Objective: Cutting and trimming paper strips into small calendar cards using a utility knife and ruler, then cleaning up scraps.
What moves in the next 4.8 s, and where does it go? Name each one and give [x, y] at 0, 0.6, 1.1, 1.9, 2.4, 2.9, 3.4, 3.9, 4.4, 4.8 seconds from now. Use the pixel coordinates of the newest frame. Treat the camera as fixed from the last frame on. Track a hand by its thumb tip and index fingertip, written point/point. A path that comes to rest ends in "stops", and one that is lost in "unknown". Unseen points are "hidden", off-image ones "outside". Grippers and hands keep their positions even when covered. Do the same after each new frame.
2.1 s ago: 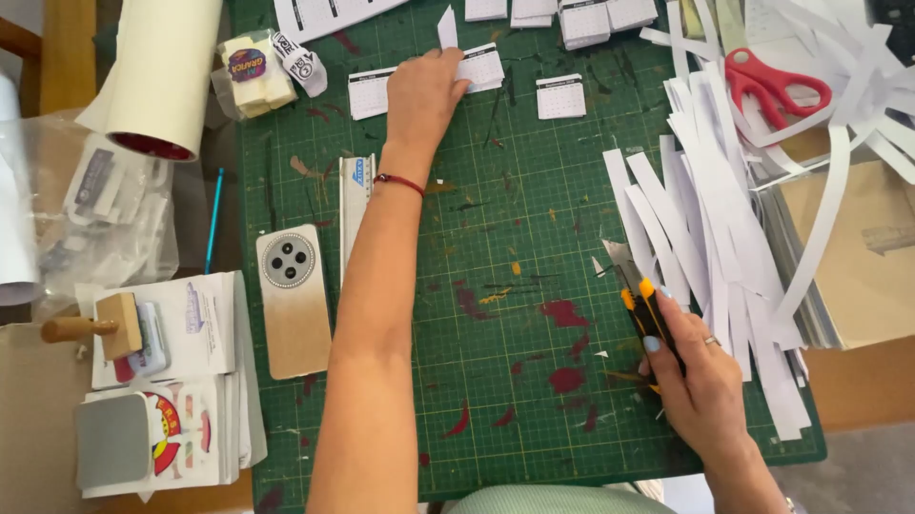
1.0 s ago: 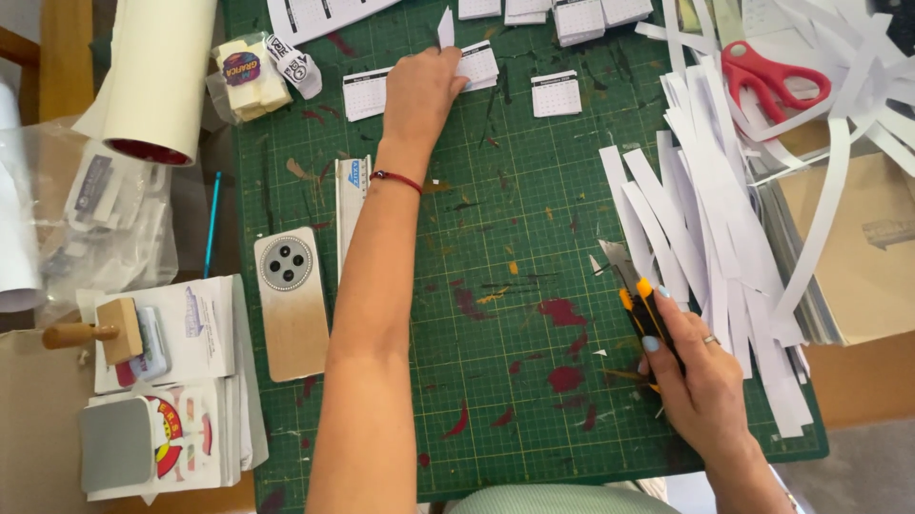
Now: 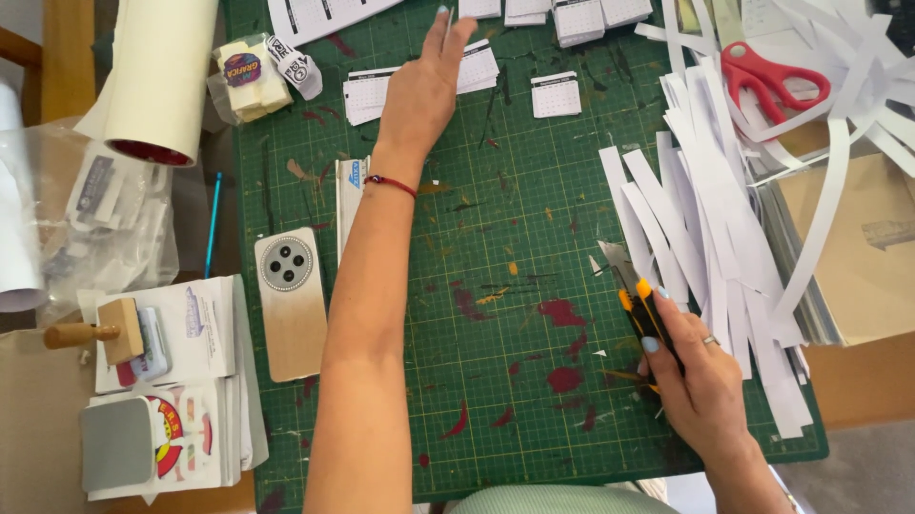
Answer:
black and orange utility knife: [646, 317] [646, 318] [647, 320] [645, 318] [645, 319] [649, 321] [699, 283] [645, 419] stops
stack of printed calendar strips: [422, 77] [422, 75] [416, 82] [413, 74] [406, 80] [408, 85] [366, 74] [474, 258] [510, 363] [464, 310]
left hand: [426, 74]/[467, 28] [438, 85]/[446, 90] [457, 81]/[465, 40] [472, 88]/[455, 82] [450, 77]/[443, 59] [450, 79]/[461, 15] [394, 58]/[400, 2] [528, 304]/[583, 333] [544, 430]/[598, 490] [496, 418]/[491, 422]
right hand: [657, 345]/[660, 297] [660, 347]/[659, 298] [658, 348]/[660, 300] [657, 347]/[657, 300] [659, 348]/[659, 301] [658, 350]/[662, 303] [700, 336]/[693, 275] [638, 346]/[559, 313] [527, 354]/[522, 353] [542, 265]/[526, 260]

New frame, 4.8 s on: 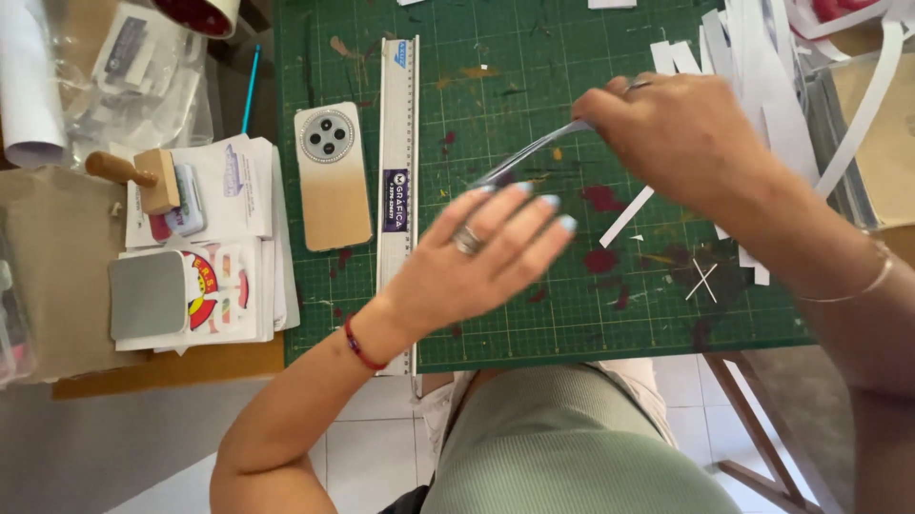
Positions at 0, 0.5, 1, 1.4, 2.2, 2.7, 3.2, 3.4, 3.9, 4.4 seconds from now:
black and orange utility knife: [753, 152] [753, 152] [753, 152] [753, 152] [706, 211] [557, 250] stops
stack of printed calendar strips: [529, 150] [529, 157] [556, 143] [551, 146] [546, 147] [511, 115] [515, 119] [521, 125] [513, 129] [520, 135]
bunch of white paper offcuts: [751, 107] [751, 107] [751, 107] [751, 107] [751, 107] [751, 107] [767, 132] [765, 137] [814, 116] [856, 116]
left hand: [557, 245]/[565, 223] [505, 170]/[512, 129] [511, 167]/[510, 152] [515, 172]/[508, 160] [504, 157]/[499, 154] [474, 148]/[469, 132] [480, 149]/[474, 135] [480, 153]/[475, 138] stops
right hand: [605, 116]/[589, 112] [601, 135]/[581, 93] [678, 108]/[660, 87] [639, 266]/[623, 227] [696, 230]/[701, 176] [612, 236]/[625, 176] [687, 208]/[674, 185] [628, 196]/[626, 157] [704, 152]/[713, 105] [744, 149]/[752, 99]

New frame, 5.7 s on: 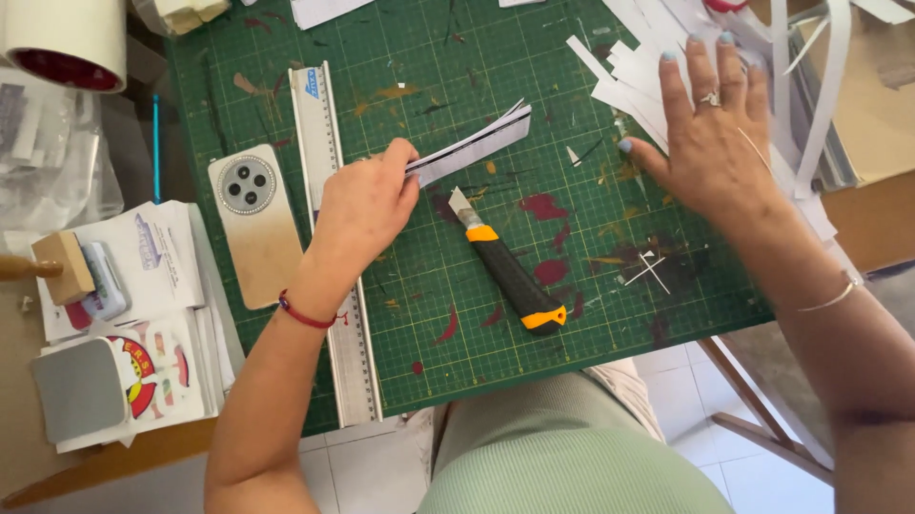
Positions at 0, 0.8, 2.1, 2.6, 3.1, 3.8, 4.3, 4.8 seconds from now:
stack of printed calendar strips: [450, 154] [462, 147] [468, 137] [448, 132] [446, 142] stops
bunch of white paper offcuts: [708, 100] [718, 123] stops
left hand: [406, 176]/[406, 166] [408, 157]/[407, 170] [433, 157]/[426, 157] [434, 143]/[405, 118] [526, 161]/[511, 119] [634, 184]/[648, 123] [652, 202]/[665, 136] [647, 202]/[662, 139]
right hand: [628, 146]/[668, 58] [540, 123]/[531, 113] [557, 157]/[556, 98] [804, 77]/outside outside unknown

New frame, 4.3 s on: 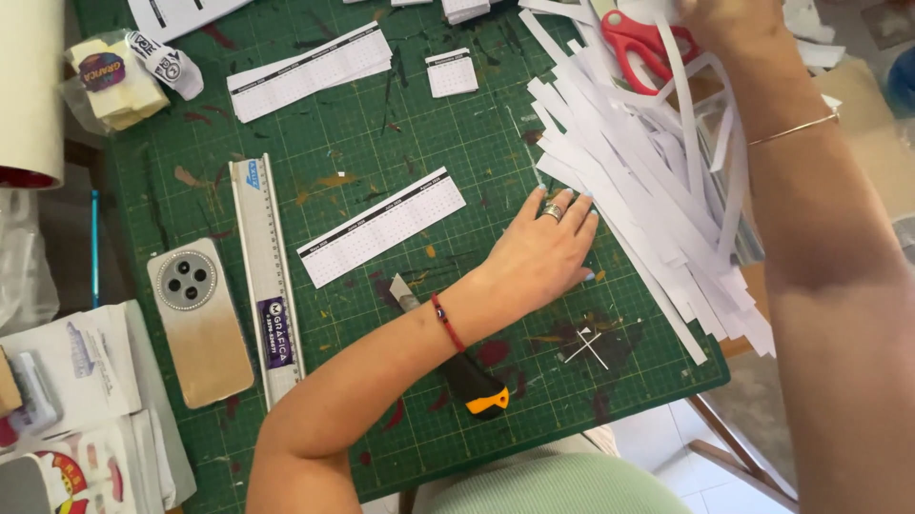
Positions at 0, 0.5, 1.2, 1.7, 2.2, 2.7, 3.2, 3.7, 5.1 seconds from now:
bunch of white paper offcuts: [643, 193] [643, 193] [643, 193] [643, 193] [643, 193] [637, 175] [630, 174] [624, 178] [615, 181]
left hand: [586, 275]/[592, 215] [582, 274]/[590, 215] [586, 272]/[593, 211] [586, 273]/[594, 213] [586, 274]/[592, 212] [593, 275]/[597, 212] [606, 267]/[609, 209] [573, 272]/[584, 232] [609, 303]/[609, 251]

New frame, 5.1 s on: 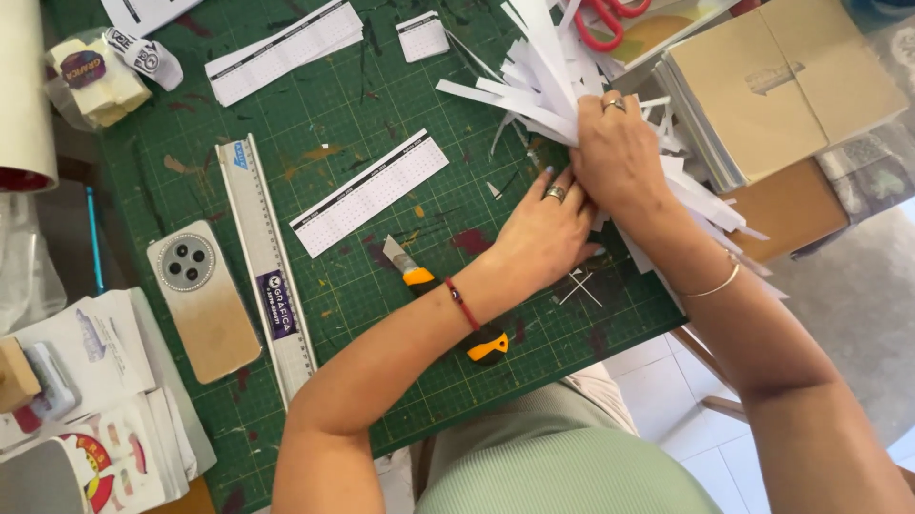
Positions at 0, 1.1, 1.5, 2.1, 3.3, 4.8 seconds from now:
bunch of white paper offcuts: [593, 128] [594, 150] [580, 139] [602, 75] [613, 71] [585, 32]
left hand: [598, 247]/[593, 197] [566, 223]/[554, 204] [555, 160]/[585, 89] [599, 124]/[596, 22] [608, 63]/[620, 59] [563, 47]/[584, 10]
right hand: [587, 136]/[593, 117] [592, 143]/[588, 145] [591, 145]/[581, 120] [605, 67]/[598, 25] [616, 49]/outside [601, 94]/[621, 107]

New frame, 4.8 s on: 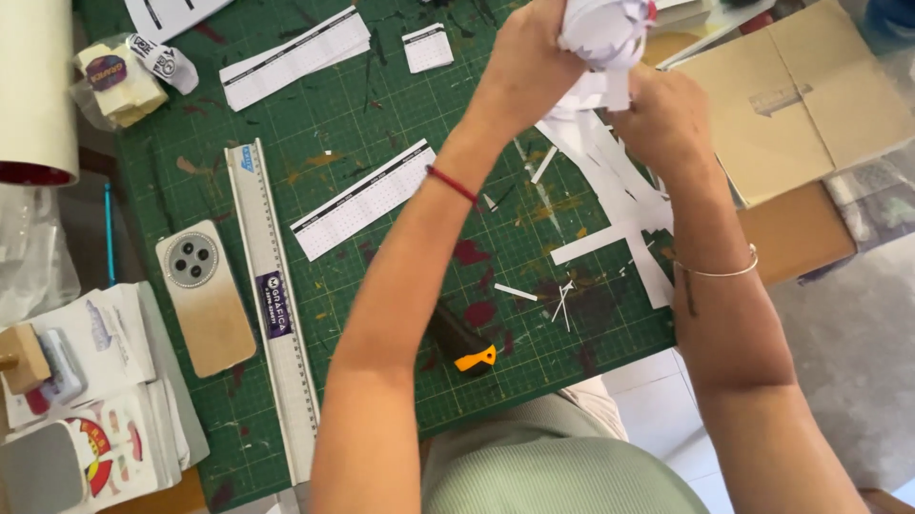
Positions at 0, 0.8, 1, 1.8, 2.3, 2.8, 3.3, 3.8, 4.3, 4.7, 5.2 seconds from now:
bunch of white paper offcuts: [600, 43] [575, 52] [552, 47] [522, 59] [490, 69] [503, 75] stops
left hand: [576, 57]/[598, 21] [566, 65]/[575, 55] [559, 45]/[558, 69] [544, 72]/[554, 78] [526, 75]/[518, 60] [541, 80]/[537, 79] [543, 80]/[543, 66] [538, 84]/[526, 90] [541, 79]/[530, 77] stops
right hand: [616, 105]/[636, 120] [661, 79]/[688, 16] [665, 126]/[674, 74] [576, 194]/[613, 134] [529, 132]/[552, 73] [582, 177]/[620, 124] [586, 200]/[606, 147] [690, 194]/[661, 160] [705, 203]/[673, 169] [668, 193]/[660, 171] [659, 168]/[659, 154]

